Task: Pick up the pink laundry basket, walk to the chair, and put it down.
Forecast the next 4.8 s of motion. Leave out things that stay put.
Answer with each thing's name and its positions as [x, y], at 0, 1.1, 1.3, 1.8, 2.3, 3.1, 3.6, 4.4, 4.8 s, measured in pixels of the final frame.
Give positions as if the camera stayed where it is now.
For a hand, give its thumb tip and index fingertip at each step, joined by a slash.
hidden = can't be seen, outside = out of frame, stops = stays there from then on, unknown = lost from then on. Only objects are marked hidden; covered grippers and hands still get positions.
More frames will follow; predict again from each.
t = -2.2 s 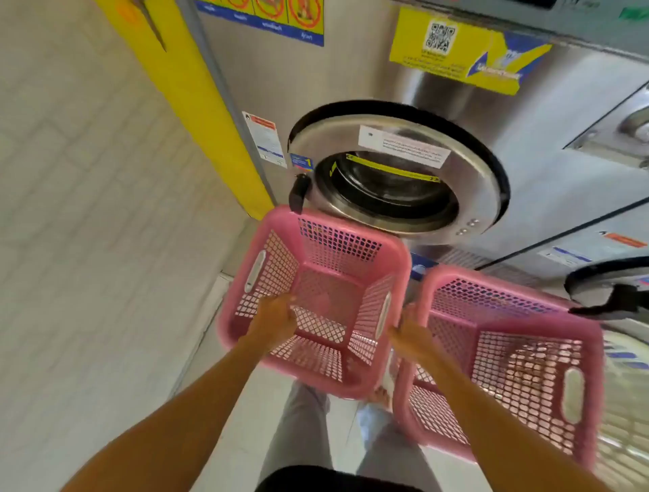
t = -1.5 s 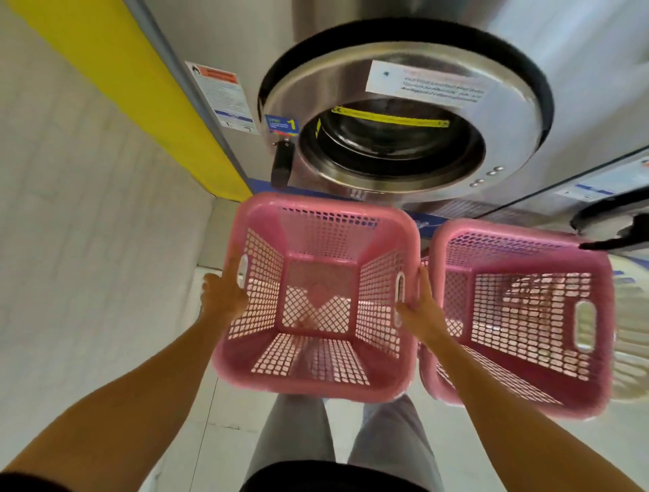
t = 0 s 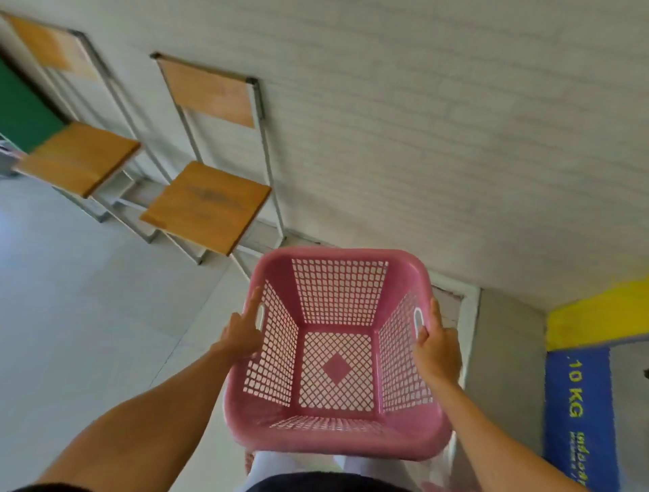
pink laundry basket: [338, 353] [12, 369] outside outside outside outside [16, 236] [5, 231] [5, 231]
left hand: [276, 331]/[262, 283] outside outside outside outside outside outside outside outside
right hand: [424, 324]/[440, 298] [90, 277]/[87, 250] [54, 264]/[48, 239] outside outside [24, 241]/[38, 237] [54, 255]/[68, 253] [11, 238]/[32, 231] outside

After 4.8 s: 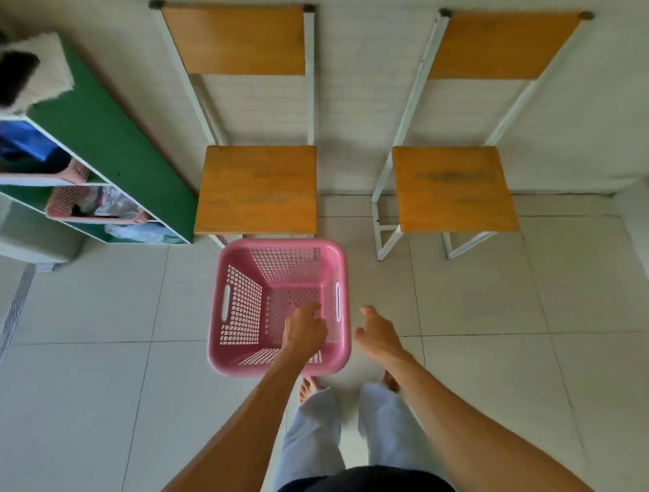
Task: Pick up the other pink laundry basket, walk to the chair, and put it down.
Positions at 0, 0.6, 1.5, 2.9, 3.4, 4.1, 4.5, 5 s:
left hand: [316, 323]/[322, 307] [530, 381]/[529, 371] outside outside outside outside outside outside
right hand: [355, 328]/[360, 311] [595, 422]/[586, 405] outside outside outside outside outside outside

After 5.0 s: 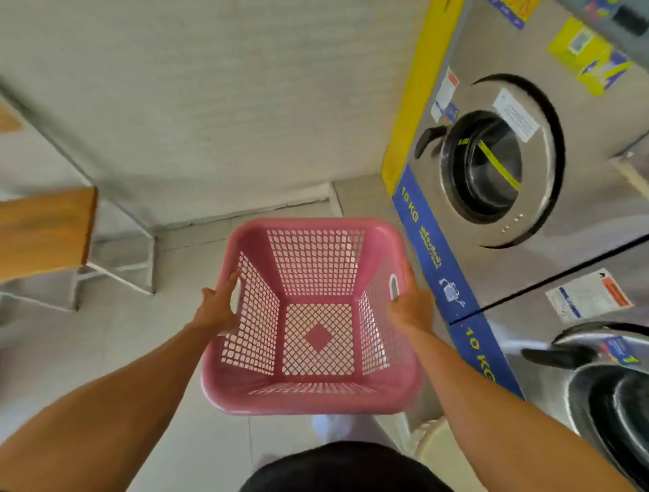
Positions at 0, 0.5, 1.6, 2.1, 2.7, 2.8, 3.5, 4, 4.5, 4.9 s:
pink laundry basket: [314, 317] [178, 402] outside outside outside outside outside outside stops
left hand: [237, 325]/[236, 271] [41, 490]/[9, 423] outside outside outside outside outside outside outside outside
right hand: [394, 287]/[409, 257] [219, 337]/[212, 293] outside outside outside outside [22, 336]/[29, 343] outside outside outside

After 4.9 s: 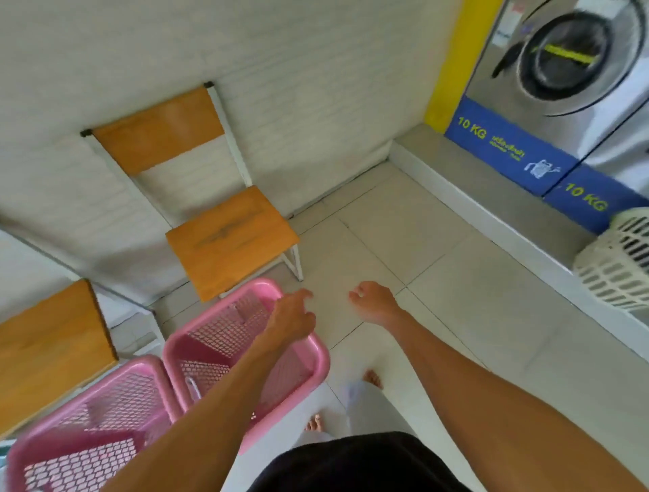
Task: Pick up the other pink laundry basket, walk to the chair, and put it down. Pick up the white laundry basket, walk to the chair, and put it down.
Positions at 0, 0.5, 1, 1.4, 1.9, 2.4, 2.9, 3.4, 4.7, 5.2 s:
round white laundry basket: [617, 262] [617, 262] [617, 262] [617, 262] [617, 262] [617, 262] [617, 262] [633, 266] [631, 268] [600, 299]
left hand: [308, 314]/[311, 295] [471, 284]/[475, 266] [603, 263]/[602, 248] outside outside outside outside [640, 257]/[623, 237] outside/[648, 255] outside/[646, 330]
right hand: [353, 293]/[358, 304] [532, 277]/[525, 290] outside outside outside outside outside outside outside outside

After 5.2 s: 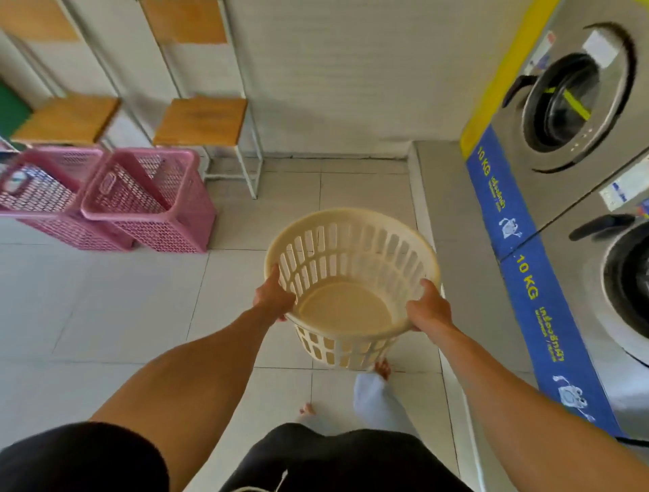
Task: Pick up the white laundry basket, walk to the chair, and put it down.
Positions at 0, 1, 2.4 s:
round white laundry basket: [350, 286] [269, 216] [239, 197]
left hand: [292, 299]/[276, 261] [228, 234]/[206, 217] [212, 204]/[199, 205]
right hand: [415, 306]/[422, 278] [317, 204]/[315, 197] [268, 177]/[262, 180]

